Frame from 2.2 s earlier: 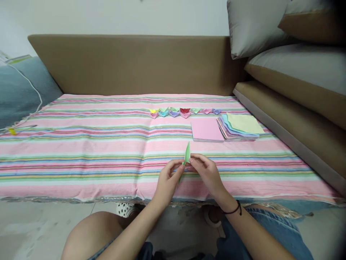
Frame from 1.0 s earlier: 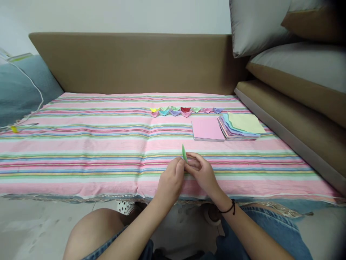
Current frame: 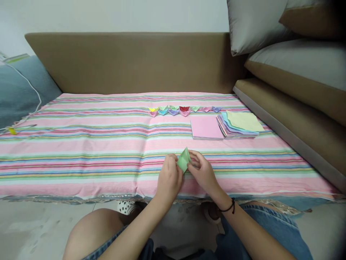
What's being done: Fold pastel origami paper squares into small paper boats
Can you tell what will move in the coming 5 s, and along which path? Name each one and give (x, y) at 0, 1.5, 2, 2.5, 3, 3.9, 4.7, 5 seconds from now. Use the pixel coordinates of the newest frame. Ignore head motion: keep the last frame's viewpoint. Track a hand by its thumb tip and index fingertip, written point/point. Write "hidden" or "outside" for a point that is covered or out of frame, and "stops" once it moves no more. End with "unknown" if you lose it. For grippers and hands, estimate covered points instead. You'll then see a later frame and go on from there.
light green folded origami paper: (184, 160) (193, 162) (184, 155) (185, 157) (184, 172) (187, 179) (188, 184) (188, 184)
left hand: (177, 166)/(181, 160) (180, 164)/(179, 162) (177, 160)/(174, 160) (182, 164)/(176, 161) (180, 165)/(181, 166) (185, 177)/(186, 179) (186, 175)/(187, 179) (187, 174)/(185, 175)
right hand: (188, 165)/(187, 152) (191, 161)/(188, 156) (194, 155)/(187, 154) (191, 159)/(191, 154) (191, 170)/(183, 165) (192, 172)/(188, 172) (193, 171)/(194, 171) (193, 171)/(192, 173)

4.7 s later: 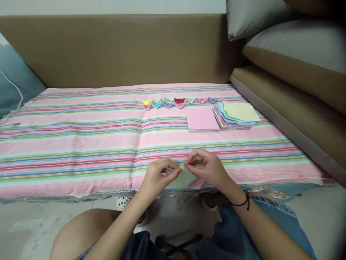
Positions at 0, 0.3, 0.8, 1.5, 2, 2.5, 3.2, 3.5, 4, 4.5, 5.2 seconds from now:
light green folded origami paper: (182, 178) (182, 178) (183, 179) (183, 178) (184, 185) (178, 165) (180, 165) (179, 165) (175, 159) (175, 160) (181, 161)
left hand: (180, 169)/(181, 173) (181, 167)/(180, 169) (181, 167)/(179, 165) (179, 165)/(180, 164) (182, 168)/(183, 168) (168, 154)/(167, 156) (173, 160)/(170, 156) (172, 160)/(169, 160) (167, 156)/(163, 156) (167, 157)/(164, 156) (177, 166)/(167, 157)
right hand: (187, 165)/(188, 164) (187, 165)/(186, 166) (186, 164)/(185, 161) (183, 166)/(184, 156) (181, 171)/(181, 157) (182, 164)/(185, 148) (181, 164)/(188, 147) (182, 164)/(190, 146) (188, 158)/(197, 142) (189, 158)/(198, 145) (190, 152)/(200, 141)

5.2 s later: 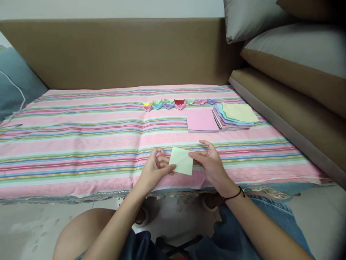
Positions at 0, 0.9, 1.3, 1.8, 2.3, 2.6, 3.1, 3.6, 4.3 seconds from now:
light green folded origami paper: (181, 161) (182, 161) (179, 162) (171, 154) (174, 156) (176, 161) (183, 164) (180, 188) (185, 176)
left hand: (177, 165)/(167, 157) (181, 169)/(183, 154) (179, 169)/(180, 150) (171, 161)/(169, 142) (177, 165)/(174, 145) (177, 170)/(178, 150) (181, 175)/(181, 149) (182, 170)/(178, 176) (176, 167)/(176, 170)
right hand: (190, 152)/(199, 142) (189, 149)/(188, 154) (186, 151)/(186, 157) (182, 157)/(183, 162) (180, 161)/(181, 165) (181, 160)/(185, 167) (185, 157)/(200, 165) (178, 178)/(195, 179) (185, 165)/(196, 174)

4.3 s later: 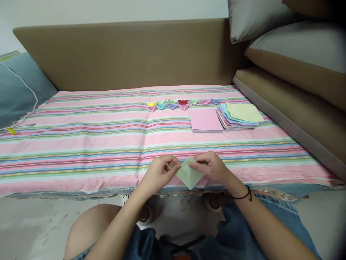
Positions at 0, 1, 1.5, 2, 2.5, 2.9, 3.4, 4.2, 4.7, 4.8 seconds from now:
light green folded origami paper: (190, 173) (183, 163) (182, 167) stops
left hand: (181, 165)/(181, 168) (174, 161)/(173, 157) (173, 166)/(179, 165) (171, 162)/(182, 156) (169, 164)/(181, 156) (171, 164)/(182, 155) (169, 168)/(177, 164) (182, 181)/(186, 168) (183, 173)/(185, 170) (182, 170)/(185, 169)
right hand: (190, 163)/(201, 172) (190, 159)/(188, 157) (192, 163)/(185, 157) (192, 162)/(180, 155) (191, 163)/(180, 156) (193, 163)/(184, 161) (197, 168)/(188, 165) (199, 170)/(190, 168) (190, 176)/(186, 168) (189, 173)/(187, 167)

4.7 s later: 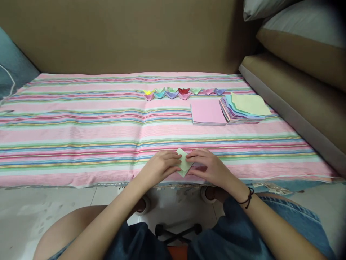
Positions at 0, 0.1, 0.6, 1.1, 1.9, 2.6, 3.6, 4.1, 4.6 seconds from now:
left hand: (181, 169)/(183, 165) (180, 166)/(184, 164) (173, 162)/(173, 162) (170, 159)/(170, 161) (195, 183)/(190, 160) (194, 181)/(187, 159) stops
right hand: (188, 172)/(185, 163) (187, 169)/(185, 163) (190, 161)/(189, 163) (190, 156)/(194, 160) (189, 155)/(193, 160) (189, 155)/(194, 160) (192, 155)/(194, 150) (191, 157)/(194, 151) (195, 156)/(196, 150)

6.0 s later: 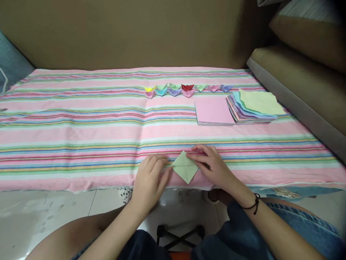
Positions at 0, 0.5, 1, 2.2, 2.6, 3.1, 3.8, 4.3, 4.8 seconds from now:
light green folded origami paper: (185, 168) (185, 167) (185, 167) (190, 155) (189, 166) (185, 169) stops
left hand: (170, 168)/(171, 164) (180, 163)/(175, 151) (169, 164)/(173, 154) (184, 158)/(186, 146) (184, 163)/(181, 153) (180, 168)/(184, 166) (183, 181)/(182, 170) (185, 174)/(182, 172) (177, 165)/(176, 167)
right hand: (196, 159)/(185, 155) (187, 162)/(186, 155) (196, 160)/(190, 153) (189, 163)/(186, 155) (193, 161)/(190, 157) (194, 167)/(188, 165) (195, 171)/(190, 170) (193, 174)/(192, 170) (194, 161)/(197, 167)

